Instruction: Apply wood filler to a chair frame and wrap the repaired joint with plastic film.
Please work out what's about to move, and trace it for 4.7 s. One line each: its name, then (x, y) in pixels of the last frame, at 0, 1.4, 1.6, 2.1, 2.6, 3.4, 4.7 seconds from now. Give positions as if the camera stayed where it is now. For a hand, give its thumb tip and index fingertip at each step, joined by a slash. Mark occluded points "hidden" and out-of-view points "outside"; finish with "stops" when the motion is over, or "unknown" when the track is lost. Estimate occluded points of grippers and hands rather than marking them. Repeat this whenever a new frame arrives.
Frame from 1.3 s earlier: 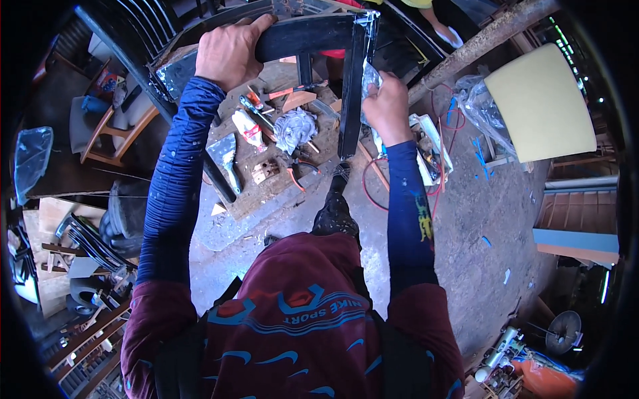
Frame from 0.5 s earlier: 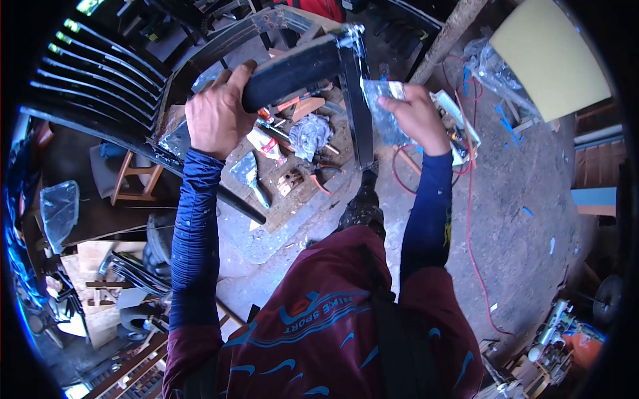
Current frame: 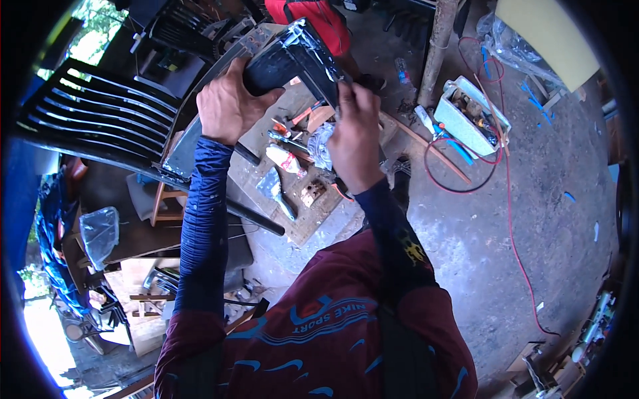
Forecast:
flat metal scraper blade: (340, 105) (335, 55) (334, 52) (345, 63) (342, 76) (382, 83) (322, 53)
left hand: (277, 90)/(248, 61) (287, 97)/(259, 65) (290, 100)/(264, 68) (290, 96)/(264, 66) (281, 90)/(256, 60) (289, 90)/(264, 61) (286, 89)/(260, 60)
right hand: (340, 114)/(344, 80) (343, 65)/(339, 54) (343, 58)/(337, 49) (350, 69)/(352, 62) (350, 83)/(350, 78) (356, 61)/(363, 56) (330, 60)/(325, 48)

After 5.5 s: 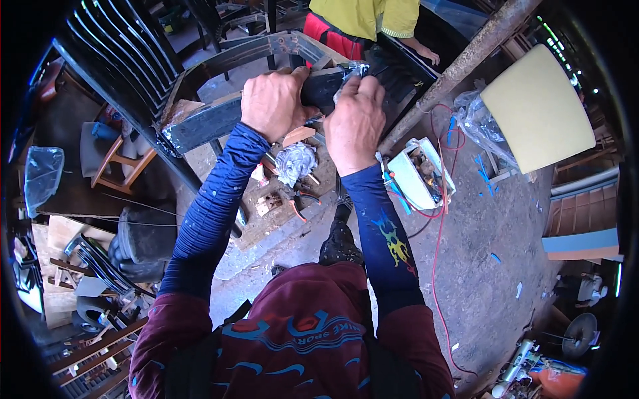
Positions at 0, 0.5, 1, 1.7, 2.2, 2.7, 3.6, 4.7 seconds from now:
flat metal scraper blade: (341, 94) (374, 55) hidden hidden hidden (331, 108) hidden (363, 96)
right hand: (354, 100)/(361, 82) (393, 55)/(384, 50) (374, 96)/(369, 73) (346, 101)/(359, 78) (347, 104)/(351, 79) (334, 113)/(356, 90) (364, 111)/(362, 86) (365, 103)/(364, 93)

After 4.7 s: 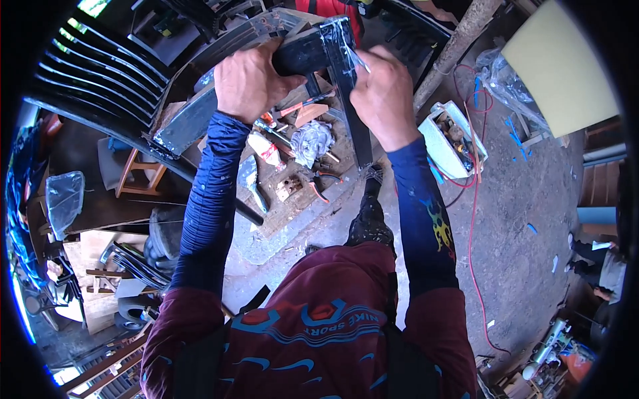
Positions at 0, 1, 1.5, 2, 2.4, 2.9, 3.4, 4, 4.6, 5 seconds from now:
flat metal scraper blade: (359, 62) (363, 40) (361, 85) (377, 123) (361, 171) (346, 155) (347, 200) hidden hidden hidden
left hand: (298, 78)/(279, 42) (302, 82)/(285, 45) (301, 77)/(286, 42) (315, 104)/(300, 66) (333, 119)/(314, 82) (332, 117)/(315, 91) (254, 207)/(247, 200) (324, 330)/(318, 326) (306, 202)/(300, 196) (316, 193)/(310, 184)
right hand: (363, 69)/(360, 59) (365, 41)/(365, 32) (367, 90)/(367, 85) (384, 131)/(386, 129) (363, 170)/(365, 166) (346, 151)/(347, 148) (343, 188)/(339, 185) (262, 183)/(265, 176) (274, 172)/(272, 167) (290, 169)/(285, 166)

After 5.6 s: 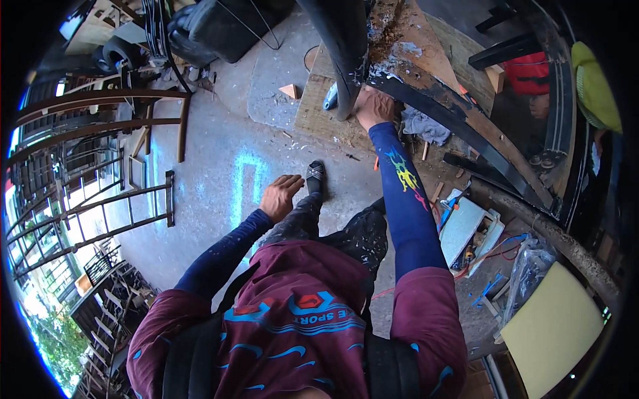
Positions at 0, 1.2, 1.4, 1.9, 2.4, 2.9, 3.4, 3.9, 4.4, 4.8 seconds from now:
flat metal scraper blade: hidden (418, 196) (428, 220) (518, 207) (538, 184) (557, 156) (575, 125) hidden hidden hidden
small stained wooden block: hidden (370, 108) (372, 113) (378, 127) stops
left hand: (291, 194)/(301, 180) (360, 113)/(364, 96) (406, 164)/(439, 163) (475, 79)/(537, 97) (503, 20)/(568, 37) unknown
right hand: (359, 101)/(362, 96) (424, 196)/(423, 193) (433, 220)/(430, 218) (509, 207)/(526, 206) (541, 113)/(576, 126) (550, 112)/(576, 115) (568, 128)/(588, 131) (581, 141)/(599, 140) (585, 150)/(589, 149) (548, 139)/(558, 139)

